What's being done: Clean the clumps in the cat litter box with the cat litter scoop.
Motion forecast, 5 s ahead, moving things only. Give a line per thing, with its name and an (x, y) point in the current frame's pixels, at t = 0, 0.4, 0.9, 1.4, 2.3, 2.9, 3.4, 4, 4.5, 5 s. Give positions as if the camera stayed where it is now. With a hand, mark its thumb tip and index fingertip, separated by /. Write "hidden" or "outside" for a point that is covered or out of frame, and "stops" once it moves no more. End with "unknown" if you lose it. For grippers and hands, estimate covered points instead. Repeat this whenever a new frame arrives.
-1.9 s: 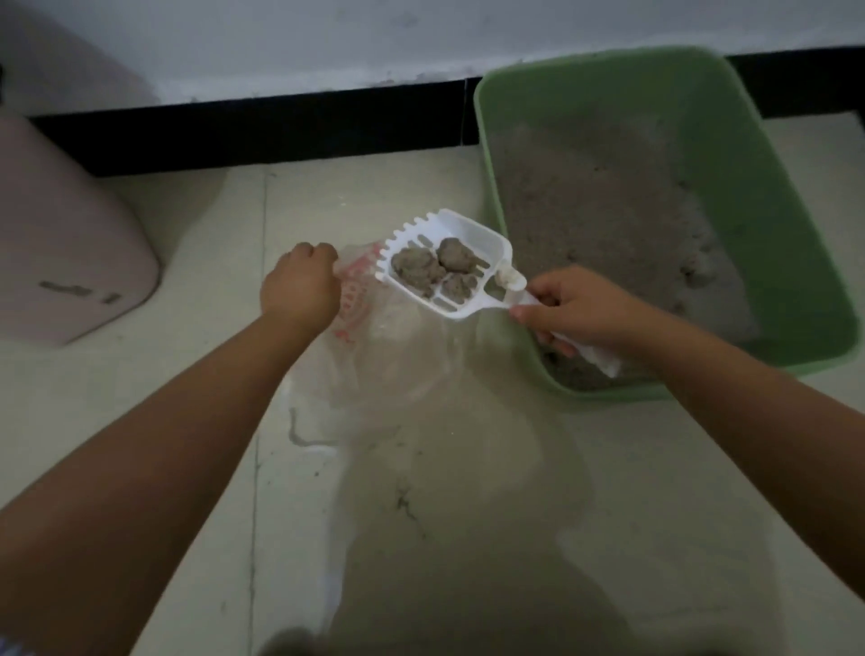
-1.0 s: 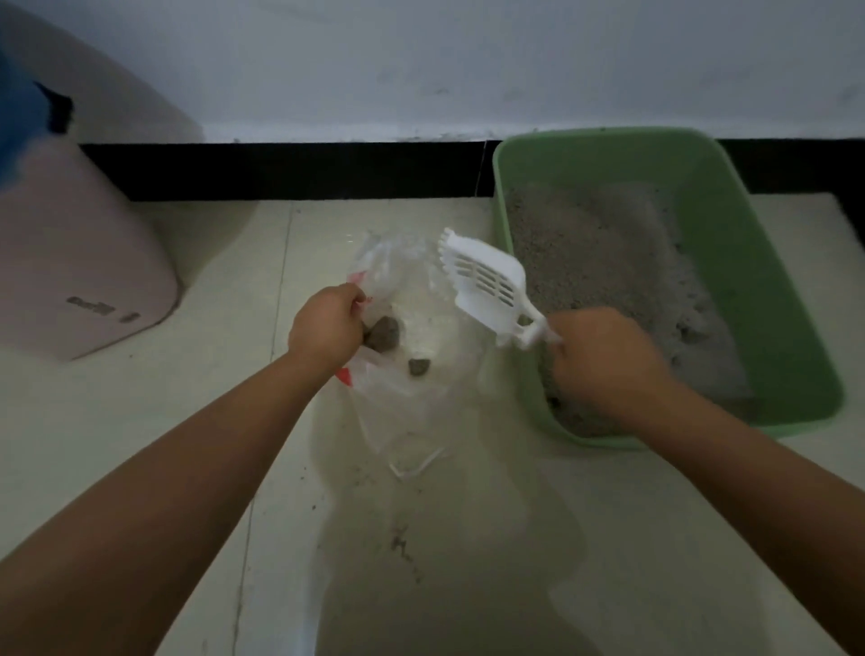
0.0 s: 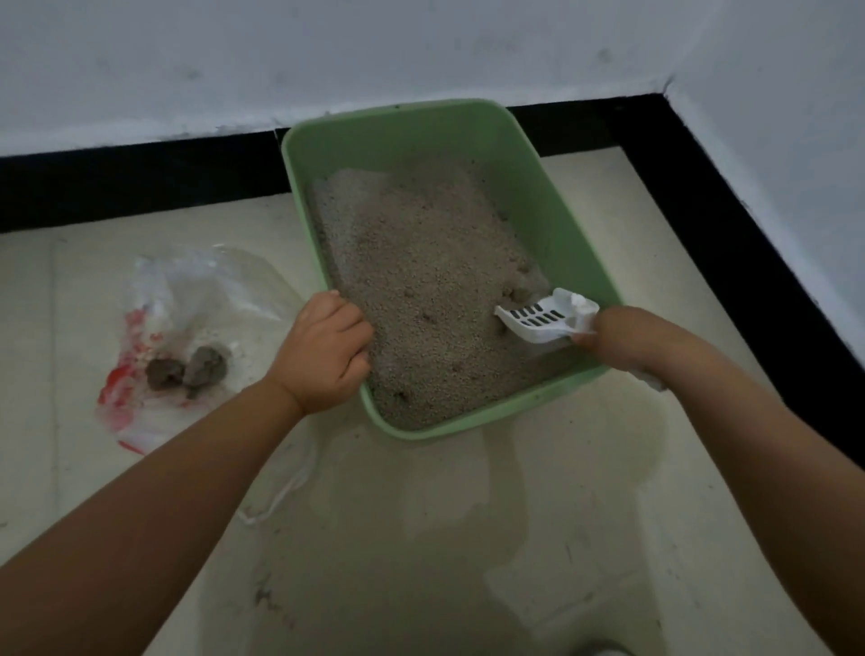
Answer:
white slotted litter scoop: (561, 318) (533, 303) (477, 284) (463, 251) (430, 266) (231, 338) (284, 272) (553, 312) (507, 270) (513, 222)
clear plastic bag with red print: (203, 358) (203, 358) (203, 358) (203, 358) (203, 358) (230, 386) (239, 385) (198, 354) stops
rough gray litter clump: (515, 293) (496, 281) (473, 266) (450, 251) (415, 267) (225, 353) (238, 376) hidden hidden hidden
round gray litter clump: hidden (510, 259) (510, 259) (510, 259) (510, 259) (510, 259) (510, 259) (510, 259) (499, 258) (515, 213)
left hand: (361, 335)/(349, 346) (365, 338)/(353, 343) (363, 340)/(355, 344) (361, 341)/(353, 345) (296, 333)/(286, 312) (120, 368)/(104, 376) (123, 343)/(127, 320) (348, 315)/(333, 328) (357, 322)/(342, 329) (359, 320)/(346, 329)
right hand: (572, 325)/(564, 289) (547, 316)/(563, 316) (484, 302)/(497, 300) (481, 287)/(502, 287) (447, 309)/(459, 310) (299, 366)/(295, 357) (349, 318)/(350, 334) (571, 306)/(575, 343) (516, 289)/(522, 294) (526, 254)/(540, 266)

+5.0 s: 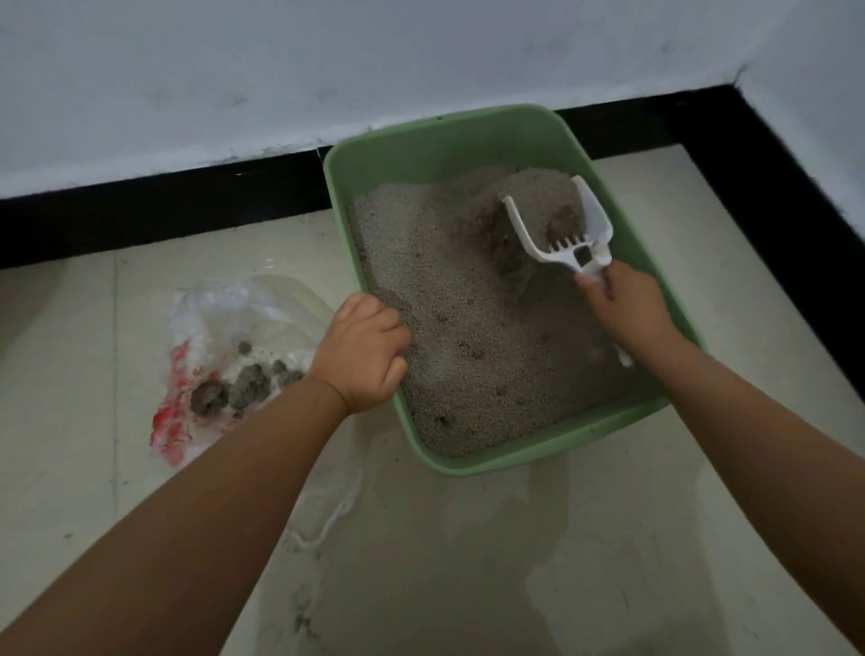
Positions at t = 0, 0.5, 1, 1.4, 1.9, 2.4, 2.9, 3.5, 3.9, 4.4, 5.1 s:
white slotted litter scoop: (564, 237) (517, 269) (474, 301) (314, 359) (287, 372) (579, 312) (591, 339) (501, 368) (475, 333) (488, 290) (485, 285)
clear plastic bag with red print: (247, 372) (247, 372) (247, 372) (272, 408) (270, 412) (254, 393) stops
round gray litter clump: (564, 225) (520, 268) (441, 288) (289, 348) (257, 408) hidden hidden hidden hidden hidden hidden
left hand: (400, 345)/(387, 353) (398, 358)/(380, 367) (331, 374)/(318, 350) (154, 422)/(117, 400) (152, 407)/(157, 396) (376, 357)/(368, 352) (408, 362)/(389, 369) (408, 365)/(406, 361) (401, 364)/(403, 366) (400, 365)/(399, 362) (400, 361)/(389, 368)
right hand: (578, 272)/(593, 284) (540, 309)/(554, 313) (503, 340)/(517, 343) (353, 391)/(375, 385) (373, 405)/(362, 385) (614, 341)/(656, 354) (624, 352)/(673, 348) (507, 383)/(531, 377) (496, 363)/(523, 368) (511, 335)/(532, 344) (515, 332)/(528, 333)

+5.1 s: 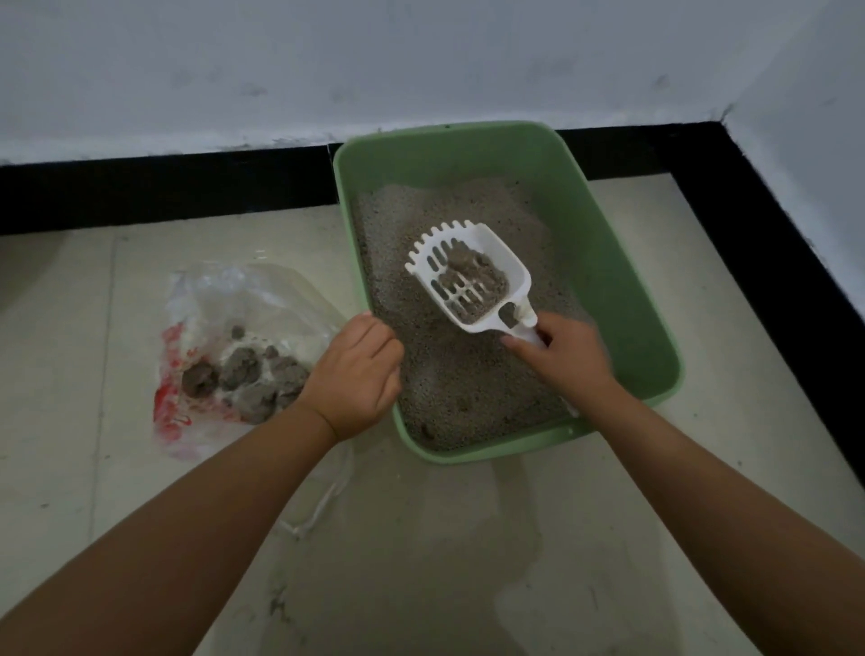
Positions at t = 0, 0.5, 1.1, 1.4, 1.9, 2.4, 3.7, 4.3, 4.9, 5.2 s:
white slotted litter scoop: (481, 285) (428, 302) (249, 355) (284, 304) (568, 324) (503, 318) (475, 279) (492, 273) (465, 282) (326, 310)
clear plastic bag with red print: (247, 368) (247, 368) (252, 401) (256, 395) (240, 359) stops
bunch of small litter clumps: (468, 275) (413, 295) (248, 396) (248, 396) hidden hidden hidden hidden hidden hidden
flat gray litter clump: hidden hidden hidden hidden hidden hidden hidden (466, 257) (435, 276) (289, 313)
left hand: (395, 351)/(383, 358) (276, 367)/(267, 344) (137, 388)/(134, 373) (150, 382)/(148, 358) (383, 315)/(376, 316) (389, 315)/(379, 328) (392, 318)/(380, 329) (393, 329)/(383, 343) (354, 368)/(363, 341) (170, 382)/(118, 342)
right hand: (506, 332)/(518, 335) (462, 347)/(482, 349) (314, 355)/(306, 334) (364, 330)/(368, 326) (587, 337)/(618, 373) (498, 320)/(514, 344) (488, 303)/(500, 319) (512, 298)/(521, 308) (485, 310)/(498, 326) (356, 343)/(377, 342)

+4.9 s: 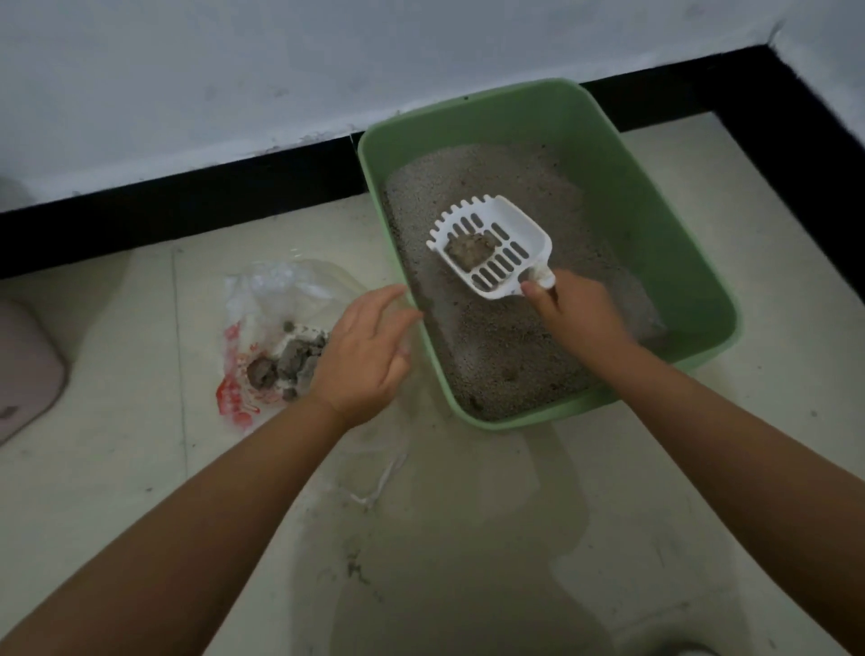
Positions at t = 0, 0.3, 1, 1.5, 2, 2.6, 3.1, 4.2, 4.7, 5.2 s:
white slotted litter scoop: (500, 253) (369, 293) (326, 304) (530, 240) (613, 330) (531, 352) (520, 357) (513, 369) (541, 293) (536, 287)
clear plastic bag with red print: (291, 354) (291, 354) (302, 384) (291, 357) stops
flat gray litter clump: (469, 250) (336, 300) (301, 350) hidden hidden hidden hidden hidden hidden hidden
bunch of litter crumbs: hidden hidden hidden hidden hidden hidden hidden (487, 378) (525, 289) (540, 288)
left hand: (401, 346)/(406, 321) (238, 374)/(190, 343) (206, 371)/(207, 367) (277, 314)/(275, 293) (441, 330)/(425, 342) (440, 329)/(434, 336) (437, 330)/(434, 333) (431, 329)/(430, 326) (431, 332)/(430, 326) (446, 343)/(432, 341)
right hand: (523, 278)/(537, 294) (400, 322)/(420, 320) (409, 315)/(399, 306) (551, 264)/(563, 255) (644, 308)/(687, 317) (548, 337)/(553, 341) (547, 340)/(544, 335) (547, 359)/(538, 354) (584, 298)/(584, 298) (580, 297)/(580, 304)

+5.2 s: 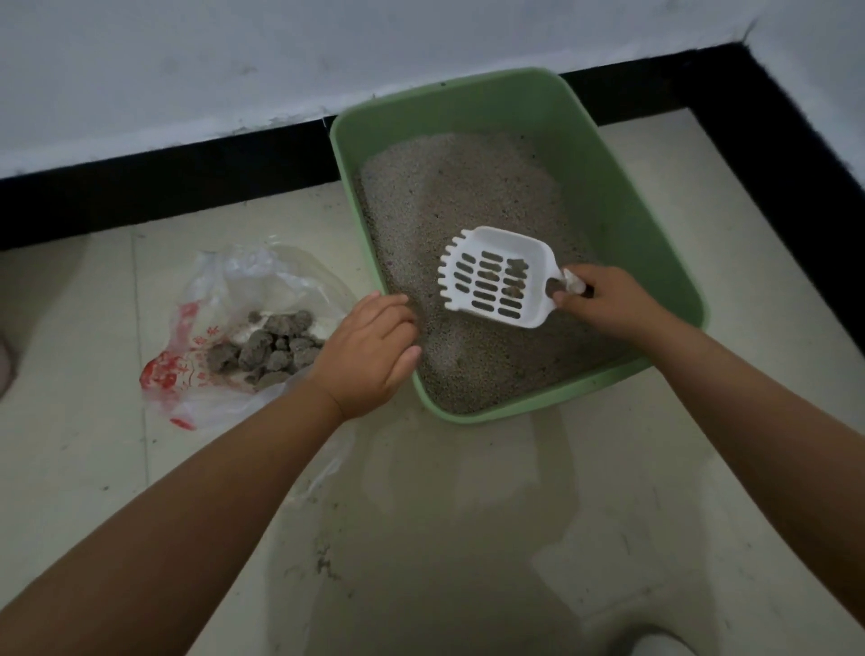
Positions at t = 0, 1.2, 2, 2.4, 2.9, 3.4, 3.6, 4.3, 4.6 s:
white slotted litter scoop: (510, 279) (274, 254) (524, 271) (524, 296) (438, 231) (474, 221) (489, 234) (496, 215) (494, 222)
clear plastic bag with red print: (257, 338) (277, 371) (242, 332) stops
left hand: (417, 335)/(404, 333) (155, 361)/(144, 334) (352, 303)/(351, 304) (404, 289)/(389, 300) (407, 289)/(392, 299) (407, 293)/(387, 302) stops
right hand: (553, 289)/(553, 296) (351, 291)/(337, 274) (539, 291)/(555, 303) (526, 305)/(545, 312) (428, 242)/(439, 263) (476, 237)/(490, 247) (497, 267)/(512, 275) (510, 260)/(510, 249) (507, 264)/(508, 249)

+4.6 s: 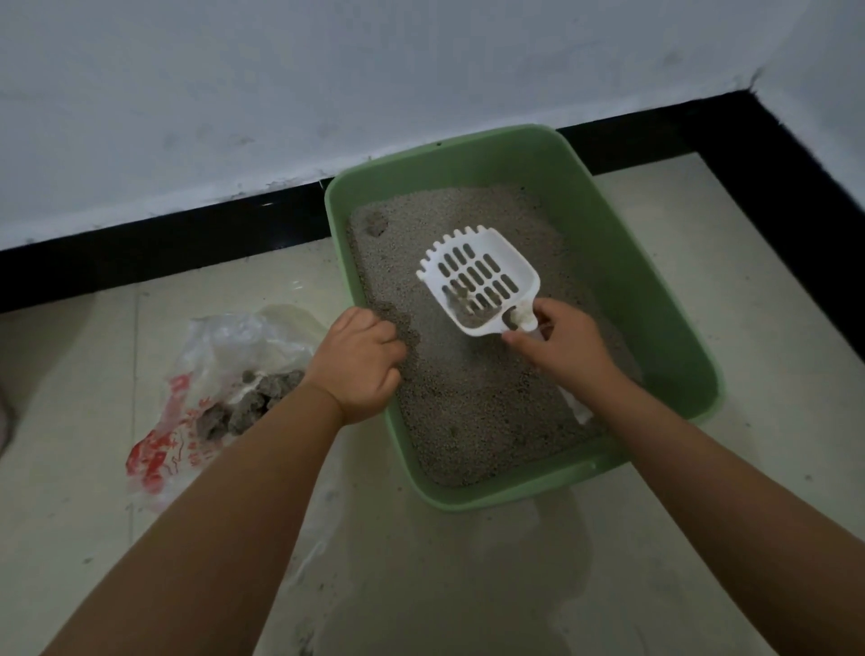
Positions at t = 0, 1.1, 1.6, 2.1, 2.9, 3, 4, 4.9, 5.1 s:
white slotted litter scoop: (487, 287) (402, 245) (476, 252) (536, 327) (309, 364) (273, 386) (561, 310) (531, 228) (500, 252)
clear plastic bag with red print: (232, 395) (232, 395) (232, 395) (232, 395) (269, 434) (267, 439) (230, 381) stops
small gray litter clump: (376, 223) (377, 225) (464, 256) (532, 337) (276, 369) (230, 421) hidden hidden hidden
left hand: (397, 366)/(377, 376) (397, 358)/(384, 364) (395, 362)/(378, 373) (396, 372)/(379, 385) (195, 439)/(178, 436) (173, 440)/(153, 429) (392, 345)/(371, 364) (393, 341)/(376, 356) (394, 341)/(376, 358)
right hand: (501, 330)/(503, 313) (406, 258)/(419, 269) (493, 282)/(493, 279) (583, 352)/(577, 343) (366, 378)/(364, 366) (350, 391)/(328, 378) (576, 307)/(593, 330) (538, 255)/(547, 272) (522, 279)/(532, 299)

